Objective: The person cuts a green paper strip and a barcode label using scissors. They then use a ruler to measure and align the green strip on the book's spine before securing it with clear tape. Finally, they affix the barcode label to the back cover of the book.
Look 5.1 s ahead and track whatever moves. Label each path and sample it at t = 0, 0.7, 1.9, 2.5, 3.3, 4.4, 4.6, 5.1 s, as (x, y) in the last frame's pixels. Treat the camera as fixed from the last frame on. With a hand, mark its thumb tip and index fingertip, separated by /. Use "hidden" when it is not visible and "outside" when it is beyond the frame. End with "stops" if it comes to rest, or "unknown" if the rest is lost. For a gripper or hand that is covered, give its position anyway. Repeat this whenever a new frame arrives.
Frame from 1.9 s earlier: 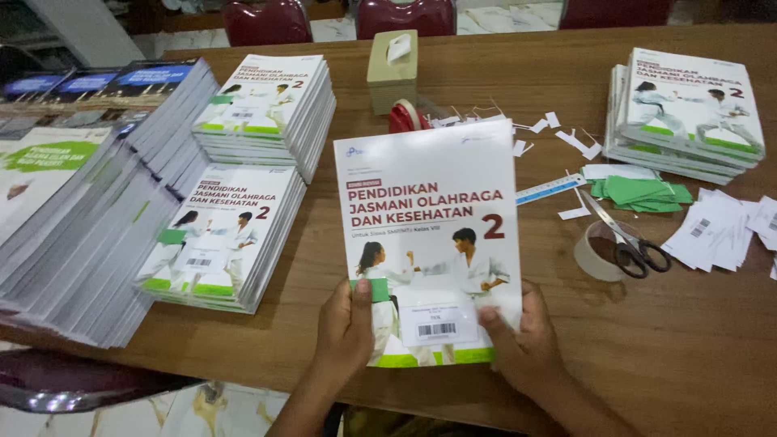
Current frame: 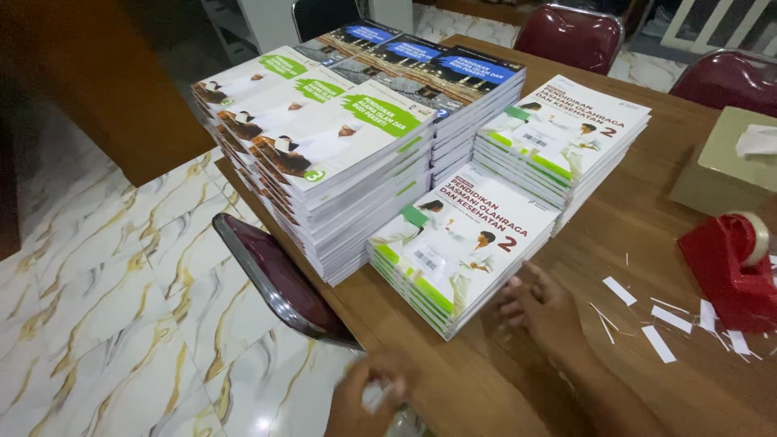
karate-cover textbook with barcode label: (461, 237) (460, 238) (507, 243) stops
left hand: (397, 369)/(390, 354) (469, 334)/(390, 275) outside outside outside outside/(499, 431) outside outside
right hand: (514, 285)/(519, 261) (488, 285)/(520, 253) outside outside outside outside outside outside

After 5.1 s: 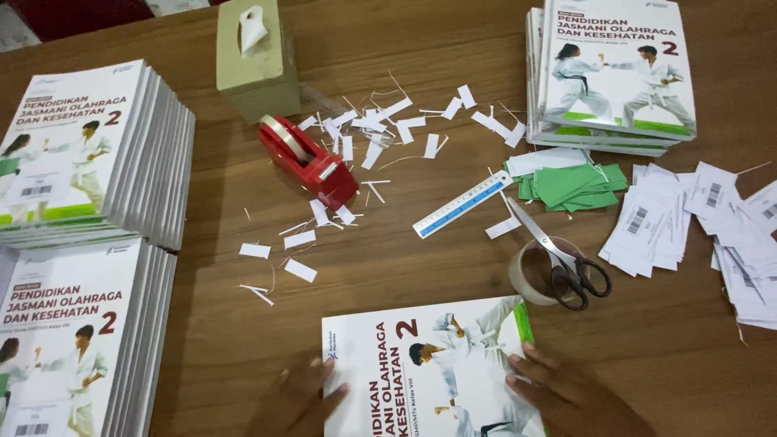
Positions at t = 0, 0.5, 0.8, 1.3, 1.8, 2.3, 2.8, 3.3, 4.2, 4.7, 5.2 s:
karate-cover textbook without label: (427, 374) (436, 351) (463, 317) stops
green paper strip: hidden hidden hidden (574, 184) (570, 179) (541, 175) (509, 158) (486, 145) (335, 170) stops
black-handled scissors: (556, 252) (556, 252) (556, 252) (556, 252) (556, 252) (556, 252) (567, 231) (568, 233) (464, 164) (440, 213) (432, 212)
left hand: (343, 399)/(334, 365) (386, 390)/(371, 326) (473, 255)/(472, 233) (539, 192)/(547, 183) (538, 180)/(538, 169) (606, 176)/(593, 170) (562, 138)/(551, 150) (543, 123)/(531, 123) (380, 152)/(371, 137) (383, 155)/(376, 139) (390, 155)/(384, 148)
right hand: (527, 416)/(510, 384) (604, 289)/(600, 308) (619, 181)/(626, 171) (580, 191)/(603, 177) (612, 174)/(620, 173) (590, 182)/(590, 181) (567, 273)/(557, 258) (569, 275)/(565, 277) (442, 220)/(437, 157) (417, 272)/(410, 182) (419, 268)/(393, 205)

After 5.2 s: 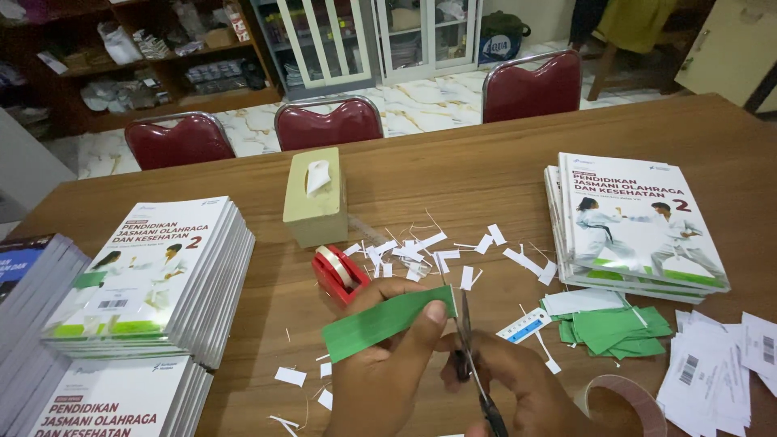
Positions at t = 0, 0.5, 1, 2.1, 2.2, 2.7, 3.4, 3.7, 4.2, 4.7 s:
green paper strip: (387, 320) (394, 324) (396, 322) (396, 325) (396, 326) (396, 327) (391, 324) (396, 338) outside outside
black-handled scissors: (470, 356) (472, 353) (470, 351) (469, 350) (469, 351) (467, 348) (496, 323) (497, 328) (452, 374) (409, 387)
left hand: (436, 313)/(429, 303) (442, 315)/(434, 302) (445, 315)/(435, 304) (447, 316)/(438, 305) (448, 317)/(441, 305) (450, 320)/(442, 308) (438, 316)/(434, 300) (437, 332)/(446, 326) outside outside
right hand: (467, 433)/(434, 351) (474, 432)/(438, 348) (466, 431)/(437, 345) (452, 427)/(441, 355) (450, 427)/(440, 353) (448, 415)/(439, 349) (465, 368)/(489, 326) (484, 366)/(503, 319) (502, 406)/(469, 377) (462, 414)/(442, 397)

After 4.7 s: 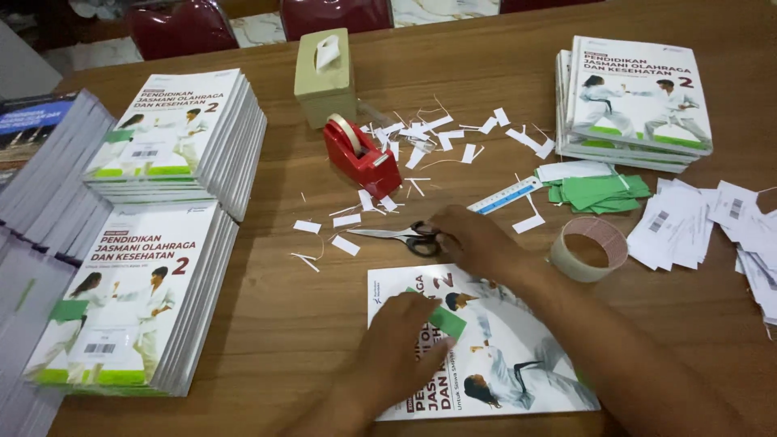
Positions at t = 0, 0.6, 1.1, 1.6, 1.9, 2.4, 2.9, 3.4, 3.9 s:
karate-cover textbook without label: (476, 340) (476, 340) (476, 340) (476, 340) (476, 340) (431, 284) stops
green paper strip: (439, 318) (454, 302) (441, 288) (428, 260) (448, 275) (469, 288) (472, 295) (473, 311) (474, 317)
black-handled scissors: (403, 235) (396, 218) stops
white and blue ruler: (503, 197) (475, 197) (446, 145) (491, 240) (537, 248) (527, 256) (510, 276) (515, 305) (525, 297)
left hand: (447, 345)/(441, 303) (480, 343)/(480, 310) (468, 353)/(485, 324) (450, 342)/(453, 276) (460, 330)/(452, 285) (480, 343)/(471, 297) (481, 326)/(463, 279) (481, 336)/(468, 299) (481, 343)/(468, 300)
right hand: (446, 239)/(430, 228) (482, 206)/(482, 199) (458, 157)/(455, 155) (495, 258)/(501, 236) (544, 288)/(538, 256) (536, 303)/(533, 272) (535, 316)/(523, 281) (549, 348)/(532, 319) (553, 345)/(544, 315)

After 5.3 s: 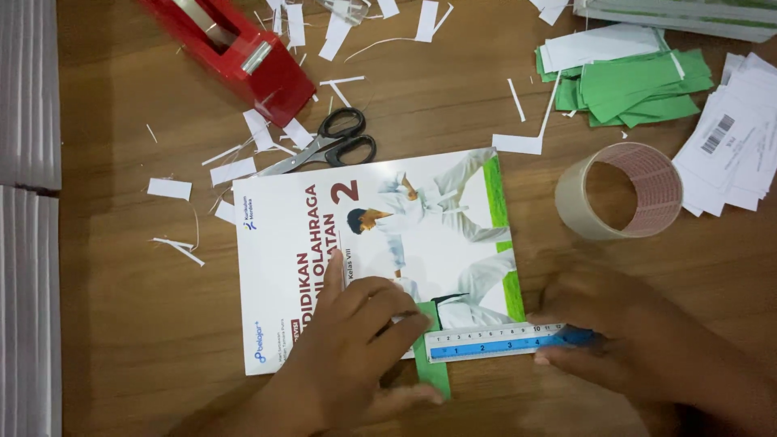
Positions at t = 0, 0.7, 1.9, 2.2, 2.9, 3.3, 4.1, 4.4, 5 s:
green paper strip: (430, 351) (428, 359) (430, 367) (430, 367) (430, 367) (431, 378) (427, 391) (427, 382) (425, 368)
white and blue ruler: (504, 342) (505, 345) (505, 346) (505, 347) (505, 347) (509, 352) (448, 289) (451, 294) (443, 281)
left hand: (445, 399)/(428, 329) (433, 386)/(428, 337) (438, 404)/(429, 340) (436, 400)/(428, 339) (440, 400)/(429, 339) (440, 413)/(428, 349) (430, 419)/(427, 358) (430, 406)/(428, 351) (425, 392)/(423, 343)
right hand: (551, 362)/(536, 325) (551, 365)/(538, 333) (551, 368)/(546, 339) (549, 368)/(553, 338) (549, 367)/(536, 337) (557, 370)/(531, 327) (484, 334)/(462, 303) (471, 359)/(456, 313) (463, 375)/(448, 306)

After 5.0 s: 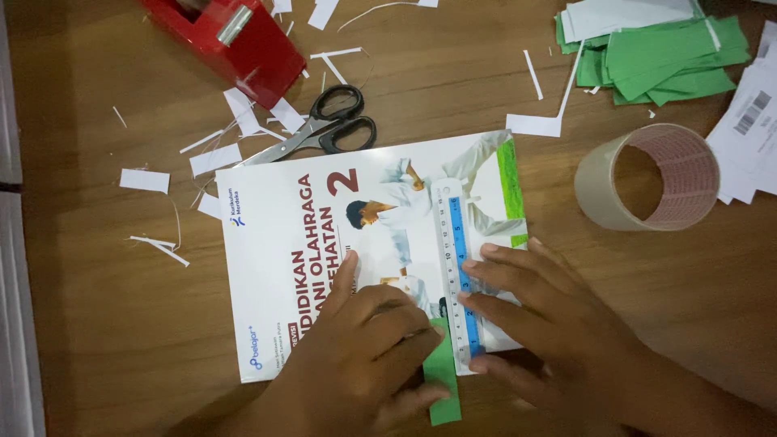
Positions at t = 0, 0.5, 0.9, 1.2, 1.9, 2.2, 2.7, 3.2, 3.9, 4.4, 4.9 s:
white and blue ruler: (458, 276) (457, 272) (457, 273) (457, 273) (457, 276) (458, 275) (458, 276) (459, 276) (465, 226) (446, 203) (446, 203)
left hand: (441, 396)/(438, 344) (446, 395)/(437, 339) (439, 371)/(439, 341) (437, 367)/(437, 339) (438, 372)/(438, 342) (435, 369)/(438, 341) (436, 367)/(440, 334) (438, 365)/(440, 334) (443, 376)/(436, 338) (431, 392)/(425, 346) (417, 285)/(423, 279)
right hand: (479, 375)/(464, 303) (477, 369)/(462, 298) (477, 371)/(462, 300) (476, 369)/(459, 299) (477, 376)/(459, 303) (477, 373)/(460, 302) (479, 373)/(460, 303) (482, 375)/(462, 304) (473, 295)/(467, 249) (362, 158)/(372, 110) (208, 10)/(235, 33)

